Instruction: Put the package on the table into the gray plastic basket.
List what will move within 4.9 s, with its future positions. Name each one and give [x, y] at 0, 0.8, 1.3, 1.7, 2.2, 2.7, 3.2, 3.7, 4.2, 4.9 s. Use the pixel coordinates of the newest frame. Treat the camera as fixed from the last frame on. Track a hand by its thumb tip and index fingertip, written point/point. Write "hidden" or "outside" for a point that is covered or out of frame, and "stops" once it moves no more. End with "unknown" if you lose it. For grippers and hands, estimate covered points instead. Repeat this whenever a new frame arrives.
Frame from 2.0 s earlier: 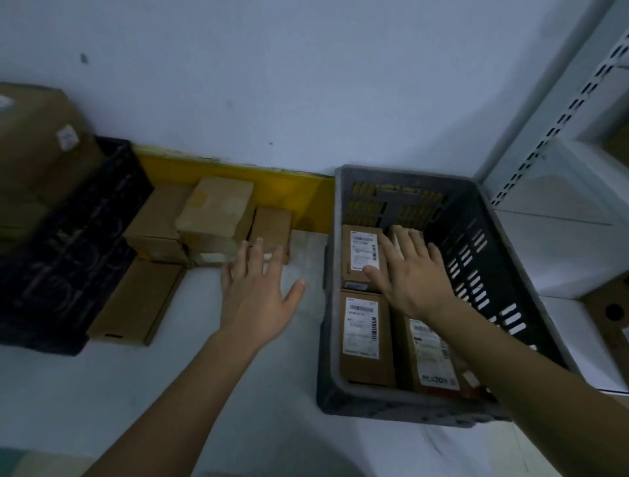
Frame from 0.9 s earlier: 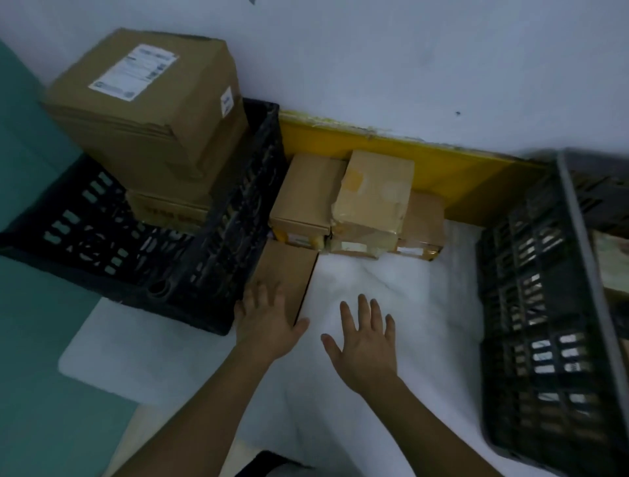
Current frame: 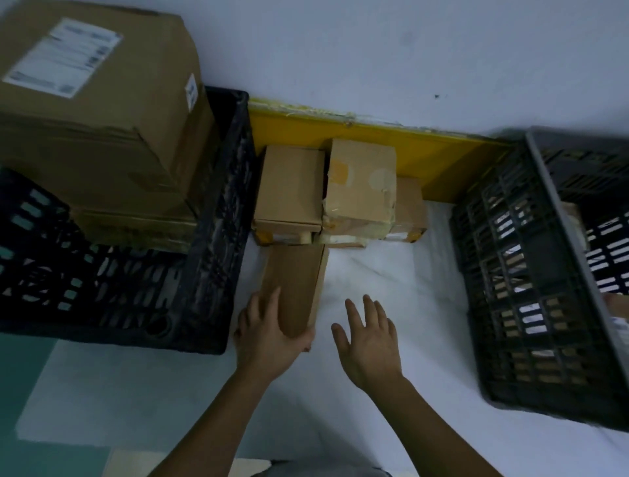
flat brown box with white label: [293, 288] [366, 267] [405, 331] [386, 277] [453, 289] outside outside [577, 346] [587, 346] [587, 346]
left hand: [315, 331]/[277, 289] [297, 280]/[290, 256] [388, 287]/[382, 258] [330, 245]/[329, 240] [387, 248]/[399, 230] outside outside/[603, 276] [619, 321]/[594, 273] [609, 325]/[582, 266] [433, 261]/[406, 223]
right hand: [337, 324]/[348, 300] [393, 311]/[422, 272] [427, 280]/[435, 253] [429, 298]/[456, 257] [487, 312]/[508, 270] outside outside [567, 331]/[556, 277] [558, 331]/[548, 282] [512, 218]/[525, 177]

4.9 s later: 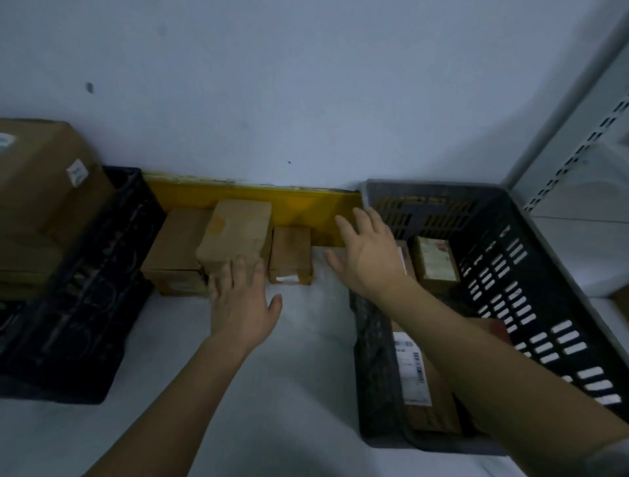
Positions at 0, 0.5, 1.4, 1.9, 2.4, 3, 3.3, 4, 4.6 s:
small box with yellow tape and blue-marked label: [291, 254] [291, 254] [305, 254] [297, 231] [265, 234] [259, 240] [274, 237] [269, 233] [268, 289]
left hand: [278, 295]/[258, 263] [255, 278]/[242, 244] [245, 281]/[239, 248] [275, 244]/[259, 223] [237, 250]/[247, 240] [257, 254]/[257, 237] [240, 254]/[266, 248] [255, 251]/[238, 228] [268, 270]/[278, 225]
right hand: [325, 251]/[341, 218] [283, 281]/[311, 257] [282, 281]/[314, 268] [267, 271]/[311, 244] [284, 273]/[322, 250] [253, 288]/[297, 254] [263, 290]/[313, 252] [273, 276]/[328, 251] [308, 252]/[304, 216]

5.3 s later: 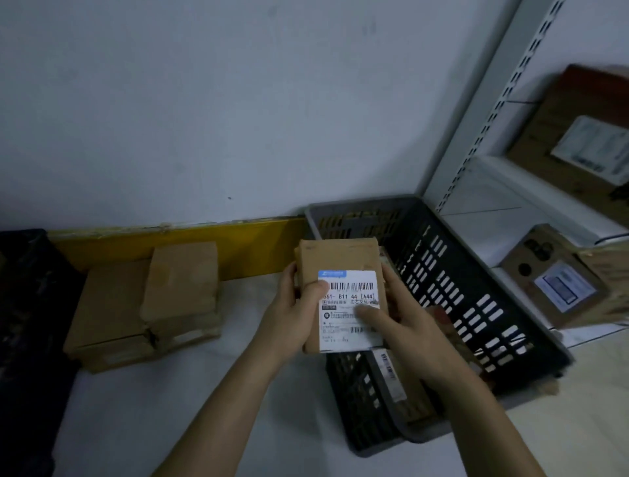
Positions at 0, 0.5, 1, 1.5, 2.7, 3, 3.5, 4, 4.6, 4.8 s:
small box with yellow tape and blue-marked label: [340, 295] [409, 244] [344, 259] [345, 261] [350, 260] stops
tan taped box with red-bordered sticker: [182, 285] [182, 285] [182, 285] [182, 285] [182, 285] [190, 284] [208, 287] [206, 291] [202, 297] [206, 299]
left hand: [325, 283]/[312, 260] [360, 283]/[334, 256] [358, 284]/[327, 252] [350, 289]/[321, 258] [181, 326]/[148, 304] [175, 316]/[157, 304] [172, 321]/[165, 311] [188, 297]/[188, 288] [152, 326]/[170, 308] [155, 331]/[173, 311]
right hand: [359, 308]/[376, 259] [419, 247]/[425, 224] [345, 258]/[352, 236] [339, 287]/[347, 243] [206, 324]/[232, 287] [203, 321]/[232, 299] [231, 310]/[249, 313] [192, 363]/[233, 297] [216, 341]/[258, 295] [233, 330]/[244, 309]

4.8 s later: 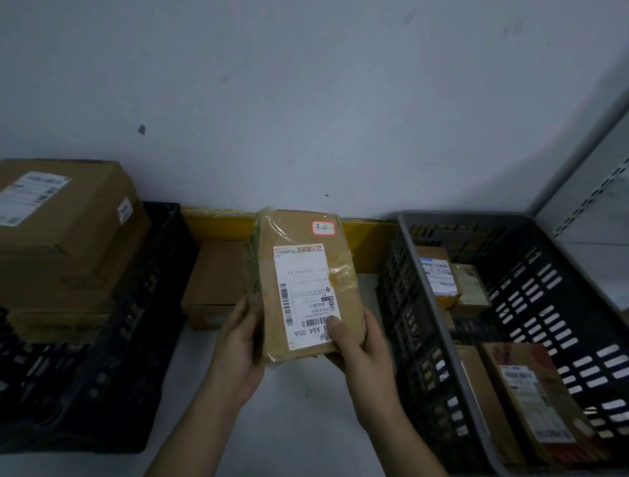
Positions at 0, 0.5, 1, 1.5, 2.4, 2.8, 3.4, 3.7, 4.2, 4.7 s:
tan taped box with red-bordered sticker: [308, 285] [319, 347] [333, 311] [413, 298] [486, 375] [478, 394] [494, 381] stops
left hand: [261, 305]/[275, 291] [336, 305]/[321, 258] [314, 271]/[313, 274] [383, 266]/[376, 270] [491, 347]/[445, 307] [480, 359]/[429, 315] [404, 346]/[365, 309] [289, 362]/[259, 328] [244, 338]/[225, 310] [252, 319]/[238, 292]
right hand: [330, 319]/[340, 301] [355, 325]/[342, 289] [392, 293]/[405, 256] [435, 343]/[450, 297] [519, 385]/[502, 343] [514, 430]/[494, 354] [474, 360]/[476, 316] [347, 376]/[365, 329] [274, 333]/[296, 300] [269, 316]/[292, 303]

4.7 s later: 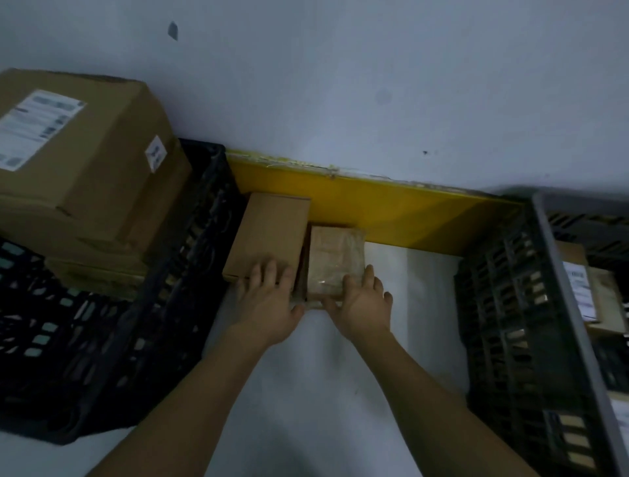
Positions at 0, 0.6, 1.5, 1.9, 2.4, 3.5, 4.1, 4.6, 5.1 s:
glossy tape-wrapped box with yellowish label: [335, 264] [342, 273] [368, 286] [362, 287] [390, 312] outside outside outside outside
left hand: [303, 302]/[288, 265] [317, 291]/[309, 260] [371, 318]/[356, 271] [302, 304]/[320, 280] [317, 304]/[319, 258] [387, 374]/[321, 216] [471, 418]/[439, 337] outside outside
right hand: [322, 297]/[349, 281] [341, 294]/[364, 290] [324, 363]/[414, 300] [400, 362]/[443, 311] [419, 375]/[461, 343] outside/[506, 383] outside/[621, 437] outside outside

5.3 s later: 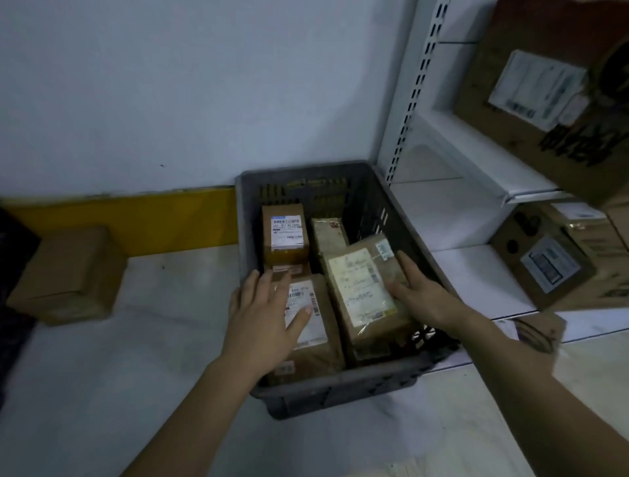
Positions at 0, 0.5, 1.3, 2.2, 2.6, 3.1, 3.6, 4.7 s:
glossy tape-wrapped box with yellowish label: [369, 292] [372, 318] [382, 316] stops
brown cardboard box with label and handwriting: [61, 269] [61, 269] [61, 269] [61, 269] [67, 264] [36, 246] stops
left hand: [307, 306]/[288, 272] [305, 314]/[289, 276] [101, 335]/[91, 295] [82, 296]/[46, 276] [103, 289]/[66, 270] outside/[43, 266] outside [13, 230]/[24, 205]
right hand: [385, 278]/[396, 249] [382, 333]/[376, 278] [157, 320]/[194, 267] [94, 301]/[119, 272] [106, 300]/[132, 277] [35, 274]/[86, 250] [77, 263]/[81, 239] [73, 268]/[92, 225]

